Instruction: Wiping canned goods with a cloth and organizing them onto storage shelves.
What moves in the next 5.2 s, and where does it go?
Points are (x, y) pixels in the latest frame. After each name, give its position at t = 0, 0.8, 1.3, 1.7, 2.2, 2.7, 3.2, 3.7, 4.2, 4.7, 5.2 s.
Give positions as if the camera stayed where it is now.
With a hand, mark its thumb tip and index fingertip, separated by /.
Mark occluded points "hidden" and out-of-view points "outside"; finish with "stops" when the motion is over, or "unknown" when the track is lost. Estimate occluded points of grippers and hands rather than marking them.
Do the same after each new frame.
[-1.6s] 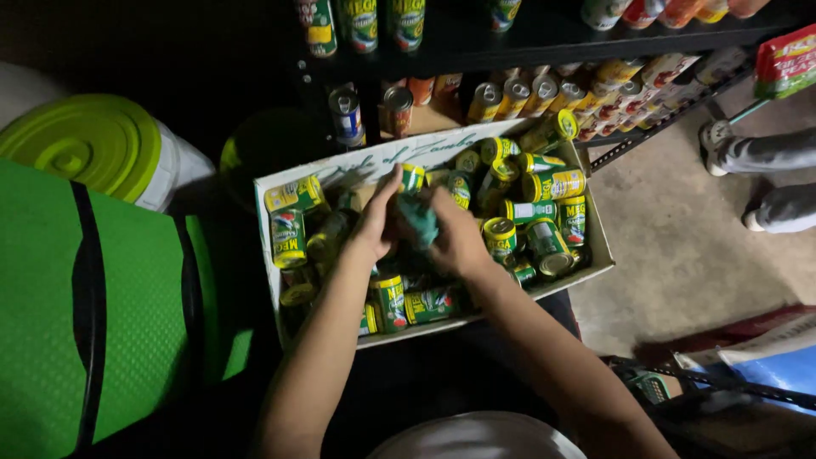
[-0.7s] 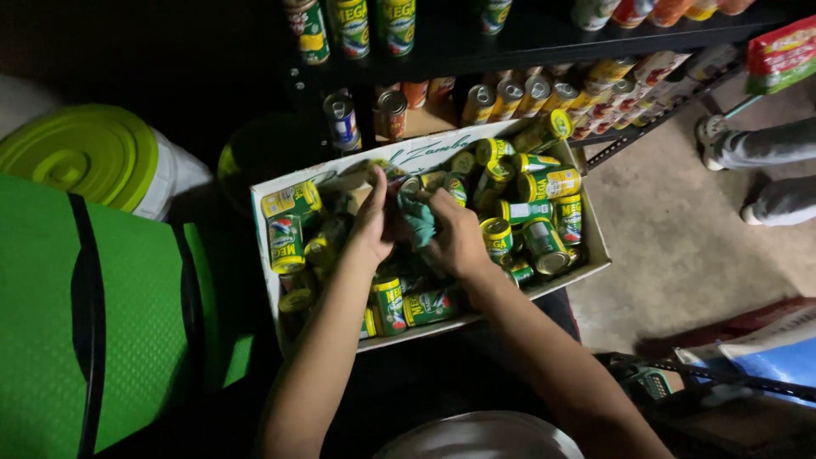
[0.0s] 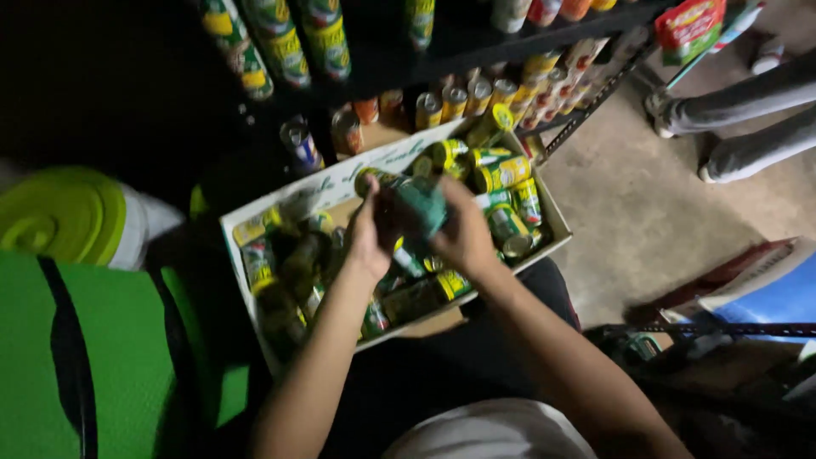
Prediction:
teal cloth: (420, 208) (416, 226) (411, 234) (424, 204) (425, 211) (421, 216) (439, 230) (465, 188) outside outside (427, 41)
green and yellow sardine can: (377, 186) (398, 204) (396, 206) (401, 209) (400, 211) (399, 213) (382, 200) (415, 164) outside outside outside
left hand: (372, 177)/(407, 187) (401, 224)/(409, 184) (396, 221)/(397, 185) (393, 225)/(400, 195) (392, 224)/(397, 191) (395, 224)/(403, 189) (408, 207)/(368, 181) (430, 177)/(410, 153) outside outside outside
right hand: (422, 238)/(419, 207) (429, 241)/(424, 199) (425, 247)/(417, 222) (424, 231)/(422, 213) (417, 239)/(420, 220) (414, 233)/(424, 223) (428, 211)/(435, 202) (430, 186)/(444, 150) outside outside (401, 59)/(412, 23)

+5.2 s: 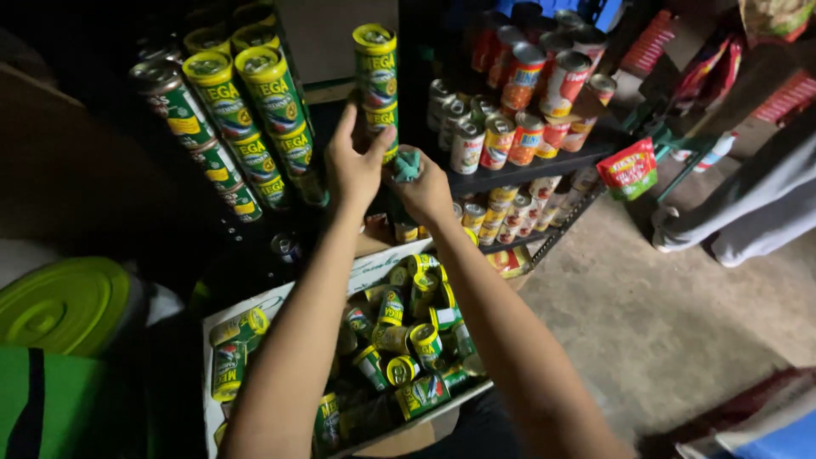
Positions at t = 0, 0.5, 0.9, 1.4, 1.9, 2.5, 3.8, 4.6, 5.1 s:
teal cloth: (407, 166) (408, 173) (421, 173) (422, 175) (429, 172) (426, 171) (346, 126) (344, 128) (357, 118)
green and yellow sardine can: (376, 66) (376, 66) (393, 69) (396, 70) (403, 70) (396, 68) (316, 35) (315, 39) (318, 21)
green and yellow sardine can: (380, 130) (380, 130) (387, 132) (385, 134) (385, 132) (382, 132) (324, 69) (319, 65) (322, 49)
green and yellow sardine can: (387, 164) (387, 164) (386, 164) (383, 165) (382, 166) (380, 167) (330, 100) (328, 92) hidden
left hand: (397, 129)/(354, 106) (398, 167)/(355, 141) (402, 167)/(371, 145) (405, 168)/(367, 148) (407, 167)/(374, 144) (405, 171)/(369, 152) (415, 213)/(407, 215) (423, 217)/(411, 198) (434, 229)/(422, 225)
right hand: (385, 181)/(394, 153) (392, 184)/(397, 152) (401, 187)/(406, 153) (403, 189)/(407, 153) (410, 192)/(412, 151) (403, 184)/(410, 149) (355, 132)/(353, 120) (352, 129)/(359, 135) (358, 131)/(370, 119)

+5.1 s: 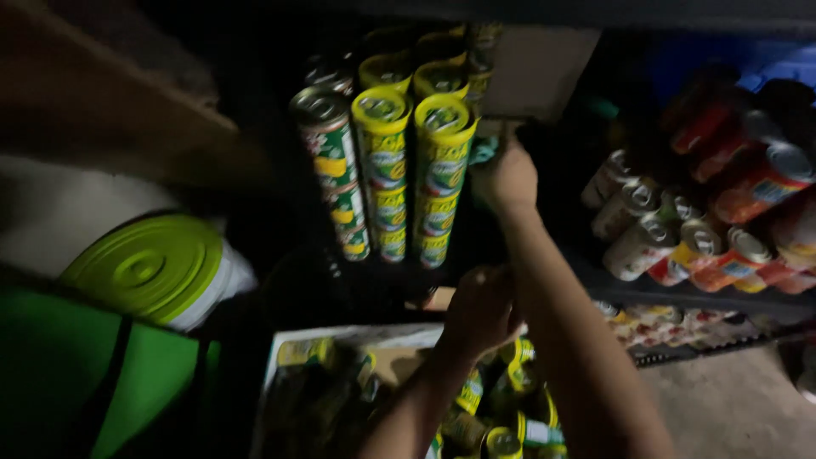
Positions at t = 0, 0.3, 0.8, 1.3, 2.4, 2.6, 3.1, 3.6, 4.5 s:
teal cloth: (482, 152) (493, 187) (545, 363) (497, 412) (421, 444) (453, 421) (445, 418) (425, 444) (424, 446)
left hand: (528, 313)/(515, 301) (524, 318)/(511, 292) (418, 382)/(422, 347) (447, 389)/(440, 367) (427, 381)/(435, 376) (429, 391)/(433, 377) (421, 360)/(436, 359) (425, 363)/(443, 372) (415, 368)/(437, 377)
right hand: (478, 167)/(495, 156) (487, 187)/(505, 163) (553, 363)/(571, 349) (491, 398)/(517, 391) (442, 448)/(440, 420) (442, 445)/(446, 407) (445, 436)/(453, 407) (440, 457)/(442, 419) outside/(427, 426)

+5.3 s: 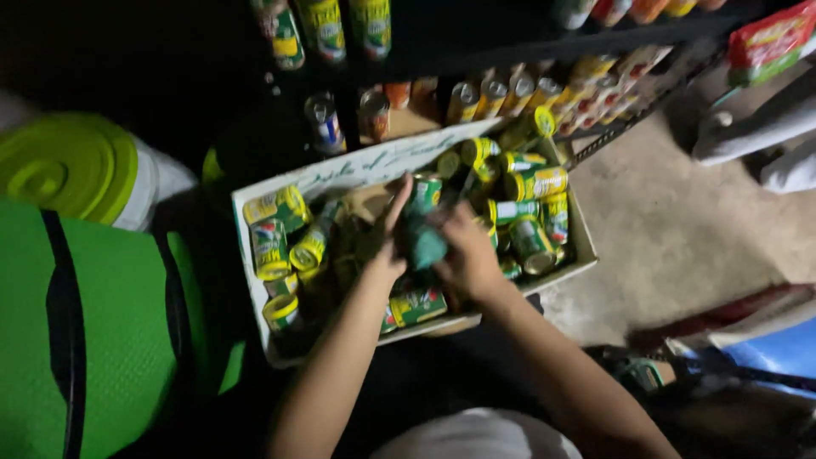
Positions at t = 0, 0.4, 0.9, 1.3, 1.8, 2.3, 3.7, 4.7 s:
teal cloth: (423, 240) (449, 218) (449, 212) (468, 216) (448, 204) (449, 228) (443, 229) (468, 219)
green and yellow sardine can: (425, 198) (428, 204) (422, 212) (429, 216) (402, 179) (415, 188) (407, 191) (414, 186)
left hand: (409, 165)/(422, 181) (410, 175)/(420, 187) (404, 176)/(417, 190) (412, 179)/(402, 190) (383, 169)/(409, 168) (419, 182)/(413, 186) (406, 184)/(403, 189) (434, 191)/(410, 168)
right hand: (439, 243)/(453, 201) (449, 237)/(461, 201) (455, 229)/(461, 193) (456, 231)/(466, 191) (452, 220)/(470, 185) (439, 225)/(447, 218) (432, 225)/(443, 229) (467, 208)/(466, 218)

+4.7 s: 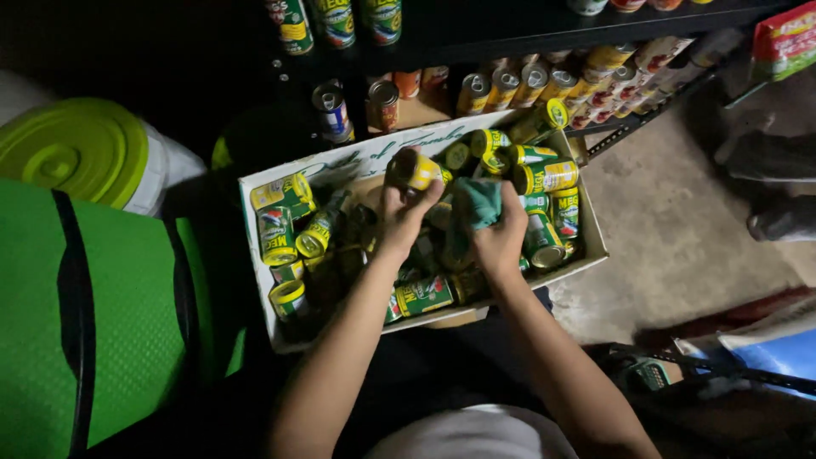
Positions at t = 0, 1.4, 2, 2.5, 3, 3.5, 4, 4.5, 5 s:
teal cloth: (474, 207) (444, 213) (460, 199) (454, 199) (487, 178) (492, 15) (511, 37) (541, 197) (443, 200)
green and yellow sardine can: (420, 171) (429, 200) (407, 169) (421, 175) (472, 151) outside outside stops
left hand: (440, 177)/(416, 153) (433, 205)/(442, 176) (410, 164)/(384, 165) (397, 158)/(407, 173) (444, 162)/(431, 142) (442, 44)/outside (463, 83)/(440, 9) (470, 228)/(464, 211) (410, 185)/(387, 164)
right hand: (473, 195)/(473, 205) (442, 217)/(447, 201) (457, 191)/(472, 176) (424, 204)/(441, 168) (455, 185)/(479, 136) (465, 22)/outside (495, 61)/outside (547, 215)/(540, 166) (444, 221)/(443, 172)

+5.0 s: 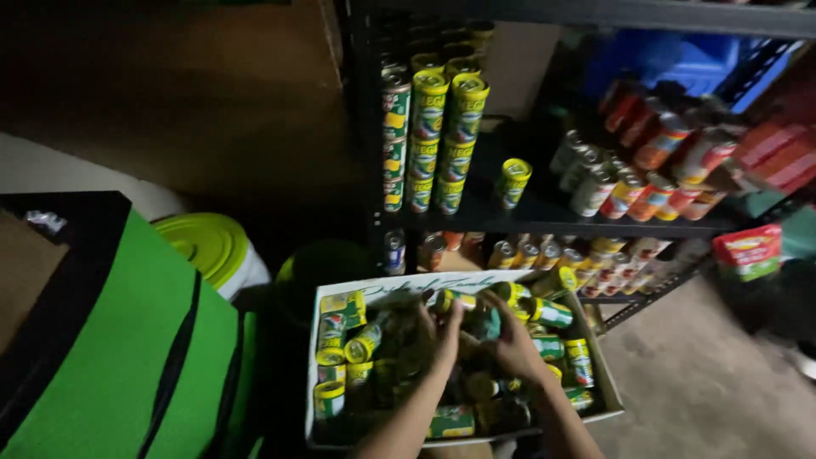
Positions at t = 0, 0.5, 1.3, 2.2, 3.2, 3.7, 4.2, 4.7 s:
teal cloth: (485, 323) (471, 314) (475, 304) (477, 293) (480, 296) (489, 285) (486, 291) (468, 299)
green and yellow sardine can: (455, 302) (452, 326) (453, 308) (456, 309) (453, 305) (454, 304) (454, 305) (440, 289)
left hand: (460, 306)/(440, 288) (445, 299)/(445, 304) (450, 288)/(461, 296) (452, 288)/(448, 292) (438, 274)/(442, 283) (448, 281)/(449, 286) (443, 276)/(451, 288) (415, 269)/(433, 282)
right hand: (485, 341)/(485, 299) (474, 323)/(488, 292) (474, 331)/(474, 296) (477, 309)/(487, 280) (476, 318)/(484, 280) (487, 303)/(490, 280) (480, 306)/(482, 286) (466, 318)/(480, 287)

